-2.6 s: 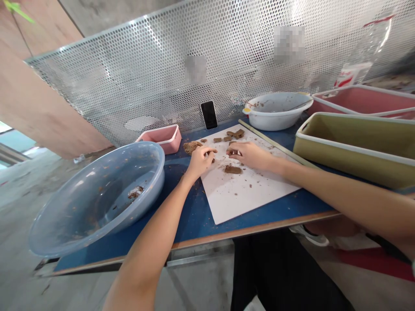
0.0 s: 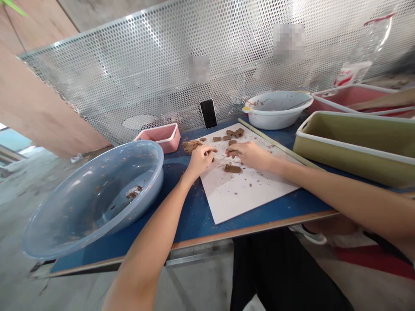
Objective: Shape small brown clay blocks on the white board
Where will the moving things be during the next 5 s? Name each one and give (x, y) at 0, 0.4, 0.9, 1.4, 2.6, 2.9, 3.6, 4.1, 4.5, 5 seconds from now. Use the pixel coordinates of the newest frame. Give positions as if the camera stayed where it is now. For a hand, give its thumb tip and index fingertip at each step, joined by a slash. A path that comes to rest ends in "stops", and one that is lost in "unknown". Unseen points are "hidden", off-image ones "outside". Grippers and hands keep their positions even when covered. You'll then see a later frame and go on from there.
right hand: (232, 152)/(225, 157) (227, 158)/(228, 159) (229, 157)/(228, 158) (226, 159)/(233, 160) (227, 160)/(228, 159) (226, 164)/(232, 161) (228, 155)/(221, 157) (228, 154)/(223, 157) (228, 157)/(227, 158) (229, 156)/(227, 158)

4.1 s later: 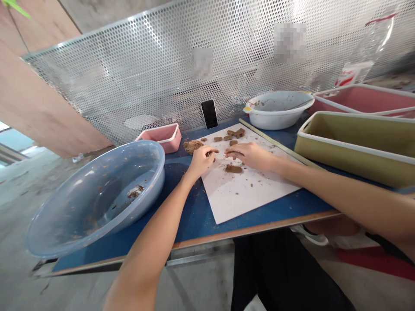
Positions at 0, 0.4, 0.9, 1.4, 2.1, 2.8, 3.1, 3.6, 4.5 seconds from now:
small brown clay piece: (233, 155) (233, 154) (233, 153) (232, 153) (233, 152) (241, 155) (243, 156) (245, 159) hidden
right hand: (230, 154)/(224, 157) (229, 157)/(228, 158) (230, 157)/(228, 158) (230, 153)/(227, 157) (229, 156)/(229, 156) (235, 155)/(232, 158) (240, 160)/(232, 158) (240, 164)/(238, 166) (239, 167)/(241, 168)

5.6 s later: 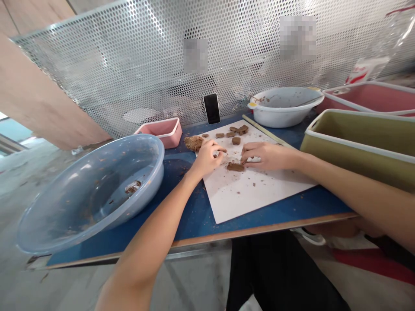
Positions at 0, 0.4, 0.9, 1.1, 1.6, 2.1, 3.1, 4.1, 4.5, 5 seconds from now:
left hand: (220, 152)/(226, 153) (220, 152)/(226, 154) (220, 152)/(226, 154) (219, 153)/(226, 154) (221, 156)/(230, 160) (228, 163)/(238, 170) (229, 162)/(237, 169) (230, 162)/(241, 165) (229, 161)/(239, 162) (229, 164)/(240, 171)
right hand: (244, 164)/(243, 167) (244, 164)/(243, 167) (244, 164)/(246, 169) (244, 165)/(245, 168) (247, 164)/(244, 166) (249, 165)/(248, 169) (250, 163)/(247, 168) (245, 166)/(242, 170) (247, 164)/(243, 167) (252, 161)/(244, 166)

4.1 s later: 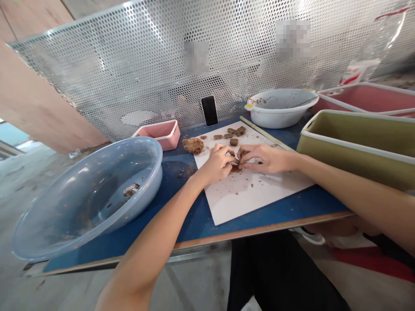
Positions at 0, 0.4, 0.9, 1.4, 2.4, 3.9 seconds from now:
left hand: (228, 164)/(239, 166) (227, 162)/(237, 163) (227, 165)/(238, 173) (226, 164)/(237, 171) (224, 163)/(236, 168) (211, 155)/(221, 150)
right hand: (243, 167)/(240, 171) (244, 165)/(241, 168) (250, 162)/(242, 167) (249, 161)/(244, 166) (247, 164)/(244, 169) (241, 168)/(227, 166)

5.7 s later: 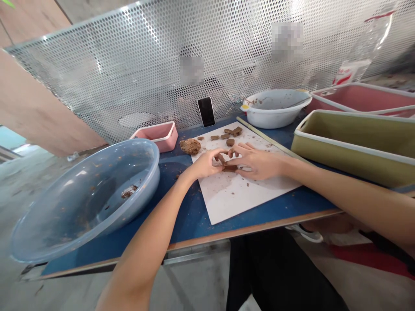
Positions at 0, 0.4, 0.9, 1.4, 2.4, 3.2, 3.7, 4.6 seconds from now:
left hand: (223, 168)/(230, 154) (211, 161)/(223, 162) (212, 164)/(223, 167) (211, 163)/(225, 164) (212, 164)/(225, 166) (209, 163)/(223, 170) stops

